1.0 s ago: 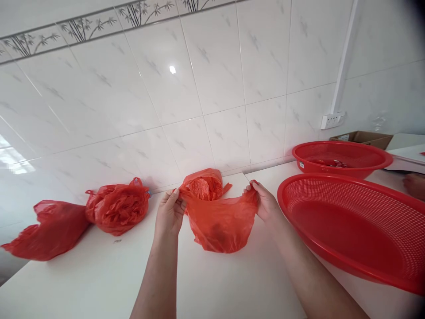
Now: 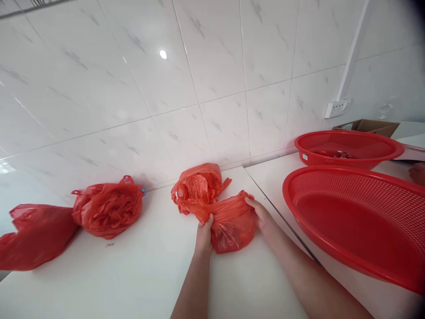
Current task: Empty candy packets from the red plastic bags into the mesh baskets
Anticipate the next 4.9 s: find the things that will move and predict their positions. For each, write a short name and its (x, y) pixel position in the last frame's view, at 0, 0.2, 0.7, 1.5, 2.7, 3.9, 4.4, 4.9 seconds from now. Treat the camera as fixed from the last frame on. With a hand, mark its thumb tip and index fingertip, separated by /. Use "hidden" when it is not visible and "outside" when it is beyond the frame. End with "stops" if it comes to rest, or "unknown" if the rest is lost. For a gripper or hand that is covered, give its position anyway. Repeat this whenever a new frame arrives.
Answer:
red plastic bag: (230, 225) (225, 220) (228, 227) (228, 227) (230, 232) (231, 244) (232, 241) (232, 247)
left hand: (212, 214)/(213, 210) (204, 214)/(206, 210) (211, 214)/(213, 208) (209, 215)/(212, 211) (207, 214)/(208, 216) (212, 218)/(209, 225) (209, 213)/(214, 214) (222, 219)/(223, 217)
right hand: (244, 199)/(242, 198) (257, 192)/(256, 192) (241, 205)/(233, 201) (241, 204)/(235, 203) (248, 195)/(248, 207) (223, 224)/(220, 227) (235, 203)/(232, 220) (224, 217)/(220, 215)

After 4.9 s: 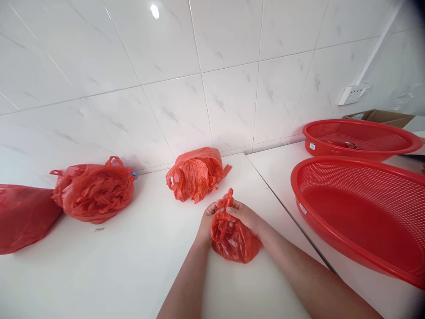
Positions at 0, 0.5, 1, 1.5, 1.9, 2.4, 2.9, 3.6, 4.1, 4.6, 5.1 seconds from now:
red plastic bag: (234, 238) (237, 239) (234, 238) (234, 234) (235, 231) (238, 209) (239, 207) (234, 219) (196, 234) (87, 258) (87, 258)
left hand: (224, 209)/(224, 206) (229, 212)/(226, 197) (223, 207)/(223, 202) (225, 210)/(227, 207) (223, 209)/(220, 207) (208, 203)/(206, 205) (205, 203)/(203, 205) (235, 224)/(230, 204) (191, 229)/(190, 224) (161, 226)/(152, 219) (204, 206)/(196, 192)
right hand: (227, 207)/(221, 204) (227, 201)/(229, 207) (226, 211)/(221, 208) (233, 210)/(228, 209) (234, 202)/(229, 197) (254, 186)/(258, 183) (261, 184)/(265, 182) (231, 205)/(231, 208) (236, 198)/(234, 200) stops

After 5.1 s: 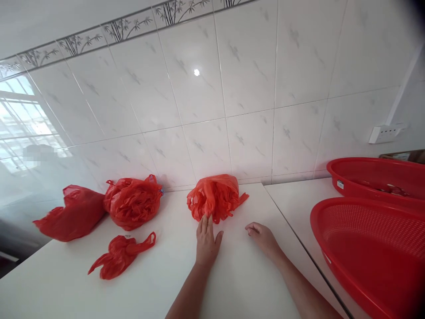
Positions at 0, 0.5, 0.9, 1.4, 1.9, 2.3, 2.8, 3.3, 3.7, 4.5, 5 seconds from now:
red plastic bag: (209, 198) (239, 212) (252, 212) (250, 218) (248, 215) (245, 218) (251, 231) (242, 256) (238, 256) (240, 261) (230, 240)
left hand: (219, 231)/(212, 215) (250, 258)/(247, 233) (232, 242)/(229, 233) (233, 244)/(236, 242) (216, 233)/(215, 234) (229, 244)/(223, 249) (222, 240)/(222, 233) (230, 245)/(233, 243) (215, 233)/(216, 229) (216, 237)/(214, 244) (204, 230)/(206, 229)
right hand: (250, 230)/(246, 232) (253, 222)/(247, 217) (263, 222)/(261, 216) (264, 222)/(261, 219) (284, 212)/(276, 211) (264, 230)/(263, 221) (276, 216)/(275, 221) (260, 222)/(258, 228) (268, 221)/(260, 214) (258, 227)/(251, 222) (259, 239)/(258, 237)

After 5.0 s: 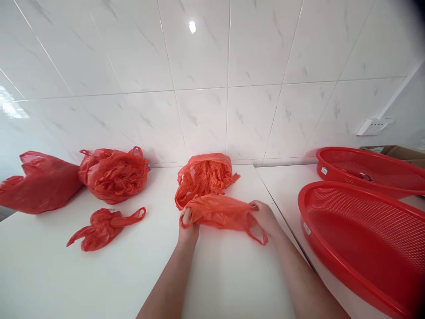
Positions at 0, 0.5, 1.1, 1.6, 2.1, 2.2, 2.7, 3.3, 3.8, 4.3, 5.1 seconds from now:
red plastic bag: (221, 214) (239, 214) (228, 209) (225, 218) (227, 220) (230, 220) (234, 223) (228, 214) (224, 208) (226, 207) (224, 210)
red mesh basket: (372, 173) (372, 173) (372, 173) (372, 173) (372, 173) (372, 173) (372, 173) (372, 173) (372, 173) (415, 276) outside
left hand: (196, 206)/(198, 204) (212, 218)/(214, 208) (204, 207)/(205, 203) (194, 203)/(195, 198) (212, 215)/(209, 208) (228, 224)/(234, 222) (221, 240)/(225, 212) (231, 232)/(234, 221) (226, 225)/(230, 226) (230, 224)/(231, 219) (300, 275)/(296, 255)
right hand: (249, 215)/(248, 213) (261, 196)/(261, 199) (255, 204)/(251, 196) (238, 228)/(236, 220) unknown

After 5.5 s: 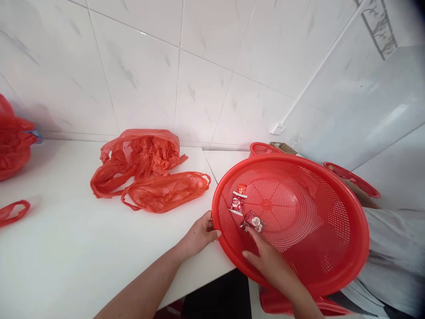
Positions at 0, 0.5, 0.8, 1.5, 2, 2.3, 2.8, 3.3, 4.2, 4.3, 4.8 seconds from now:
red mesh basket: (290, 223) (279, 217) (278, 218) (286, 226) (287, 229) (286, 228) (276, 215) (297, 172) stops
bunch of candy packets: (246, 211) (246, 211) (241, 214) (246, 235) (251, 241) (252, 243) (286, 220) (232, 212) (160, 200) (162, 199) (167, 194)
left hand: (225, 233)/(225, 219) (224, 233)/(224, 220) (224, 234)/(224, 221) (224, 235)/(221, 225) (223, 236)/(219, 226) (224, 235)/(221, 226) (226, 222)/(223, 215) (190, 203)/(192, 197) (134, 200)/(128, 188) (133, 197)/(127, 188) (130, 193)/(125, 189)
right hand: (250, 249)/(248, 227) (247, 222)/(241, 195) (237, 214)/(230, 186) (254, 236)/(240, 230) (261, 249)/(245, 243) (263, 249)/(245, 243) (277, 230)/(274, 203) unknown

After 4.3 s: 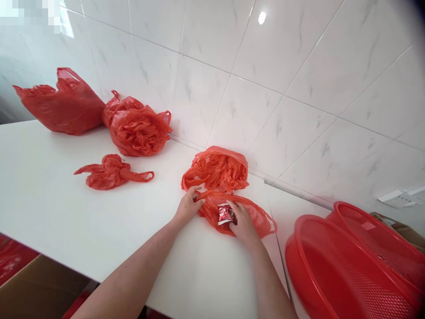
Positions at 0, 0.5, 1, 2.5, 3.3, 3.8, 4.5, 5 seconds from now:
red plastic bag: (231, 213) (231, 214) (224, 213) (222, 220) (225, 212) (225, 213) (230, 208) (229, 206)
bunch of candy packets: (226, 214) (233, 212) (233, 212) (233, 212) (233, 212) (232, 214) (231, 209) (230, 205)
left hand: (205, 199)/(203, 189) (206, 195)/(202, 189) (205, 194)/(200, 188) (218, 211)/(214, 208) (202, 194)/(190, 175) (206, 200)/(205, 195) (187, 184)/(193, 182) (195, 192)/(195, 183)
right hand: (234, 221)/(226, 202) (257, 214)/(254, 208) (254, 221)/(268, 212) (235, 224)/(236, 216) (267, 218)/(265, 216) (259, 223)/(259, 213) (284, 223)/(284, 216) (278, 220)/(278, 219)

